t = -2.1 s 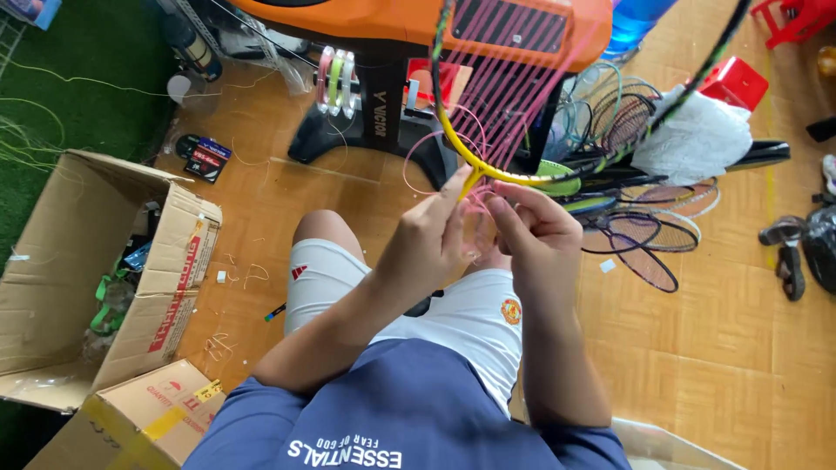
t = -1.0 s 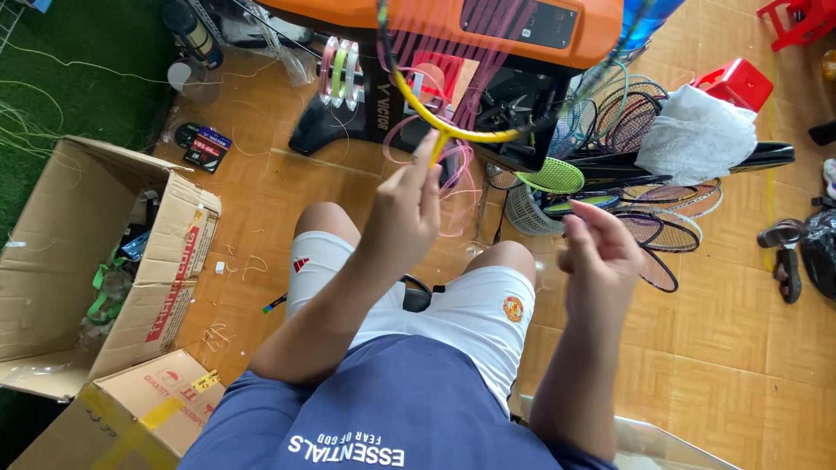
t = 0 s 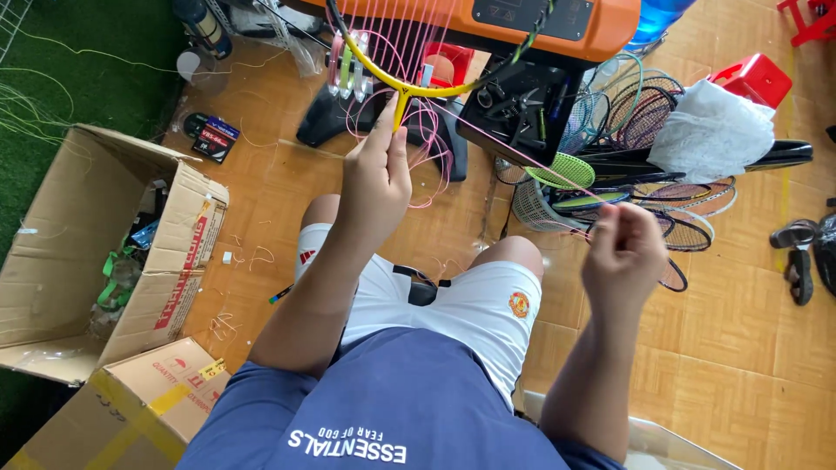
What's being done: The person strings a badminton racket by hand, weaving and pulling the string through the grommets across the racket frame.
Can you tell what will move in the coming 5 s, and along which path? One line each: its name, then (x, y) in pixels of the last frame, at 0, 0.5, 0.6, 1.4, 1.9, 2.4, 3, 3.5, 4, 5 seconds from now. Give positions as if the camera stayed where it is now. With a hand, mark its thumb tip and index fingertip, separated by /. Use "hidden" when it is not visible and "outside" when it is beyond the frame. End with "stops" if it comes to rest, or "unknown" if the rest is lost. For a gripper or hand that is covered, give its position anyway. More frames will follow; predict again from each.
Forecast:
yellow and black badminton racket: (428, 52) (475, 64) (505, 72) (430, 55) (481, 67) (498, 62) (458, 49) (522, 70) (511, 68) (441, 53)
pink racket string: (451, 137) (437, 138) (441, 137) (446, 137) (444, 154) (483, 173) (463, 160) (474, 173) (479, 183) (477, 151)
left hand: (402, 131)/(395, 93) (433, 156)/(432, 116) (445, 167)/(447, 124) (404, 149)/(397, 108) (432, 170)/(429, 128) (440, 165)/(439, 124) (422, 147)/(416, 108) (453, 183)/(454, 141) (441, 172)/(443, 132) (408, 149)/(403, 110)
right hand: (607, 207)/(606, 212) (564, 204)/(568, 192) (523, 192)/(525, 178) (596, 208)/(603, 212) (559, 230)/(567, 204) (505, 172)/(505, 175) (588, 200)/(597, 190) (479, 170)/(481, 169) (497, 196)/(493, 200) (672, 238)/(674, 237)

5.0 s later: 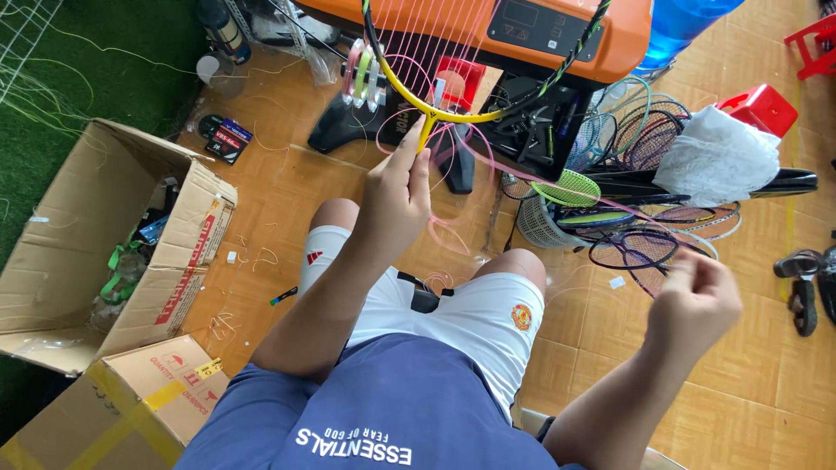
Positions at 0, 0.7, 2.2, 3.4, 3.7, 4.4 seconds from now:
yellow and black badminton racket: (464, 63) (549, 82) (538, 81) (472, 66) (491, 74) (529, 82)
pink racket string: (490, 159) (488, 180) (492, 179) (491, 177) (467, 166) (483, 173)
left hand: (426, 154)/(423, 116) (466, 185)/(471, 143) (464, 186)/(468, 145) (425, 156)/(424, 117) (436, 169)/(436, 130) (454, 182)/(457, 142)
right hand: (682, 253)/(683, 252) (500, 179)/(498, 179) (503, 176)/(499, 169) (581, 289)/(574, 279) (550, 269)/(544, 255) (487, 193)/(483, 196)

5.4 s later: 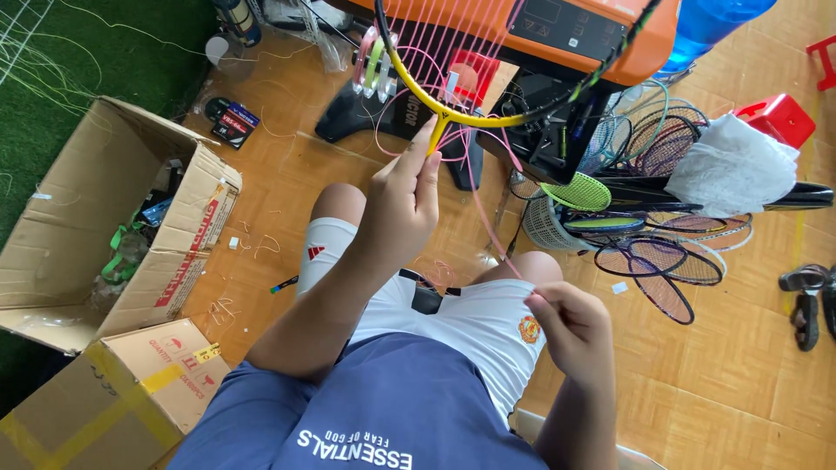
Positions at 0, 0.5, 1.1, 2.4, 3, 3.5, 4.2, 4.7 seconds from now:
yellow and black badminton racket: (486, 65) (572, 94) (482, 62) (571, 89) (499, 68) (545, 81) (563, 73) (563, 70)
pink racket string: (475, 189) (501, 187) (481, 166) (505, 193) (493, 178) (483, 163) (498, 175) (496, 173)
left hand: (437, 156)/(434, 115) (483, 199)/(487, 155) (436, 158)/(434, 111) (474, 195)/(477, 153) (443, 171)/(443, 130) (467, 187)/(469, 144) (472, 192)/(477, 153) (469, 189)/(482, 172)
right hand: (533, 302)/(532, 295) (515, 192)/(514, 187) (500, 228)/(500, 227) (524, 213)/(515, 224) (532, 264)/(523, 276) (523, 239)/(531, 205) (532, 177)/(519, 227) (506, 188)/(484, 229)

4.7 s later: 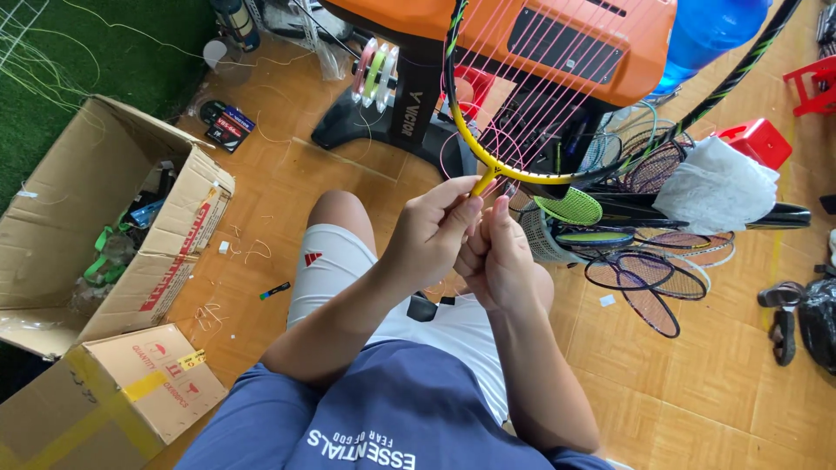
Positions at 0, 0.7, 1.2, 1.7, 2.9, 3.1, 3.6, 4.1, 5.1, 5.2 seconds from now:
yellow and black badminton racket: (575, 91) (553, 101) (545, 102) (551, 102) (573, 104) (598, 112) (605, 116) stops
pink racket string: (503, 185) (508, 165) (499, 159) (509, 159) (538, 187) (526, 207) (531, 201) stops
left hand: (478, 199)/(491, 183) (493, 190)/(498, 192) (490, 180)/(497, 181) (493, 187)/(496, 193) (508, 186)/(512, 191) (520, 193)/(524, 198) (523, 197)/(530, 202) (525, 197)/(532, 200) (522, 203)/(531, 204) (521, 204)/(530, 205)
right hand: (512, 201)/(489, 239) (492, 207)/(475, 240) (495, 205)/(482, 245) (494, 206)/(479, 244) (563, 247)/(565, 207) (531, 234)/(531, 209) (546, 212)/(543, 195) (550, 211)/(546, 192) (553, 216)/(543, 202) (555, 216)/(545, 202)

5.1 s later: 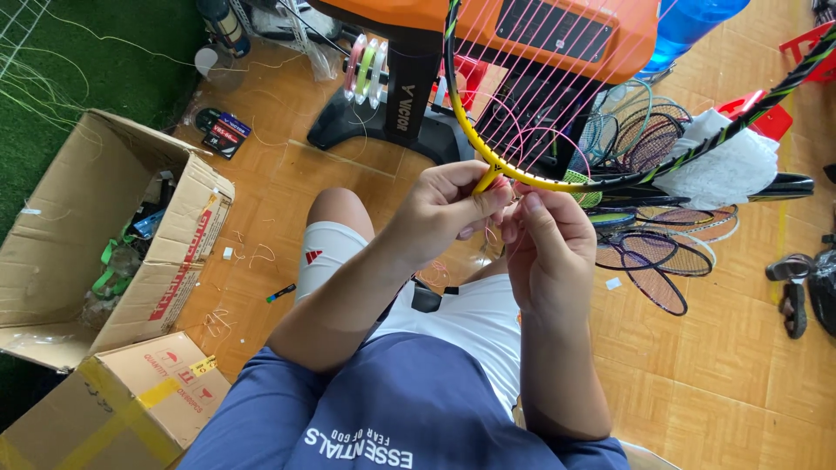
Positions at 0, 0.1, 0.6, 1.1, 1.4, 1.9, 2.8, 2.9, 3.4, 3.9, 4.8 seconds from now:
yellow and black badminton racket: (581, 94) (581, 94) (584, 94) (610, 106) (615, 127) (589, 178) (571, 188) (570, 188) (570, 190) (558, 193) (529, 179)
pink racket string: (516, 191) (516, 190) (516, 189) (518, 163) (524, 175) (572, 198) (576, 204) (575, 204) (572, 205) (564, 205) (537, 191)
left hand: (502, 192)/(512, 192) (502, 193)/(511, 193) (506, 196)/(515, 193) (496, 211)/(504, 203) (473, 227)/(478, 226) (455, 268)/(465, 263) (444, 269)/(451, 267) (445, 270)/(452, 267) (444, 273)/(451, 268) (441, 274)/(447, 271) (423, 257)/(427, 257)
right hand: (536, 202)/(525, 189) (537, 202)/(526, 189) (535, 196)/(533, 181) (530, 196)/(527, 187) (576, 198)/(569, 197) (716, 189)/(715, 188) (710, 188)/(703, 188) (707, 191)/(703, 186) (707, 191)/(703, 186) (718, 187)/(719, 173) (666, 197)/(688, 180)

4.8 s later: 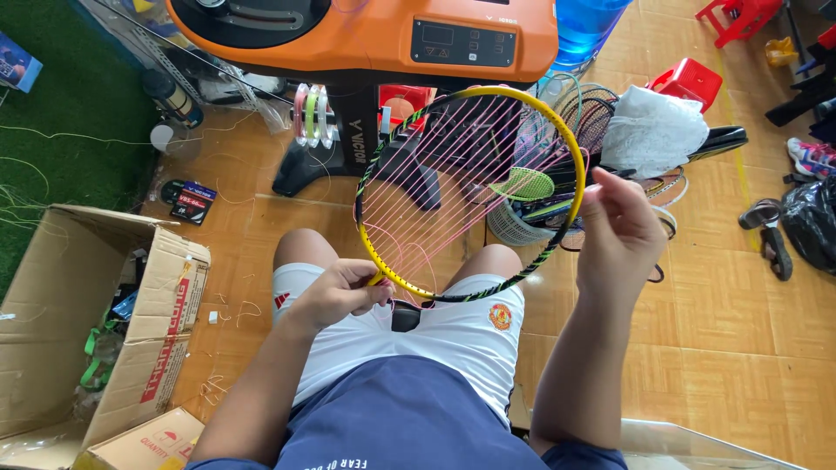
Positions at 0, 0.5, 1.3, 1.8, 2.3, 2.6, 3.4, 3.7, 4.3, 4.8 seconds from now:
yellow and black badminton racket: (468, 196) (470, 217) (474, 218) (474, 219) (473, 218) (472, 215) (515, 150) (516, 124) (520, 128) (529, 128)
pink racket string: (470, 209) (484, 221) (485, 223) (482, 224) (483, 223) (484, 221) (477, 200) (460, 186) stops
left hand: (385, 292)/(390, 291) (383, 300)/(388, 298) (383, 301)/(390, 297) (382, 301)/(392, 296) (383, 301)/(392, 296) (387, 298)/(395, 295) (411, 274)/(416, 271) (439, 233)/(441, 230) (447, 233)/(452, 229) (449, 240)/(454, 232)
right hand: (585, 191)/(598, 171) (608, 192)/(596, 182) (633, 189)/(606, 189) (633, 189)/(606, 189) (626, 188)/(609, 175) (601, 190)/(609, 181) (567, 198)/(576, 186) (502, 210)/(508, 200) (497, 212)/(508, 202) (495, 216)/(505, 203)

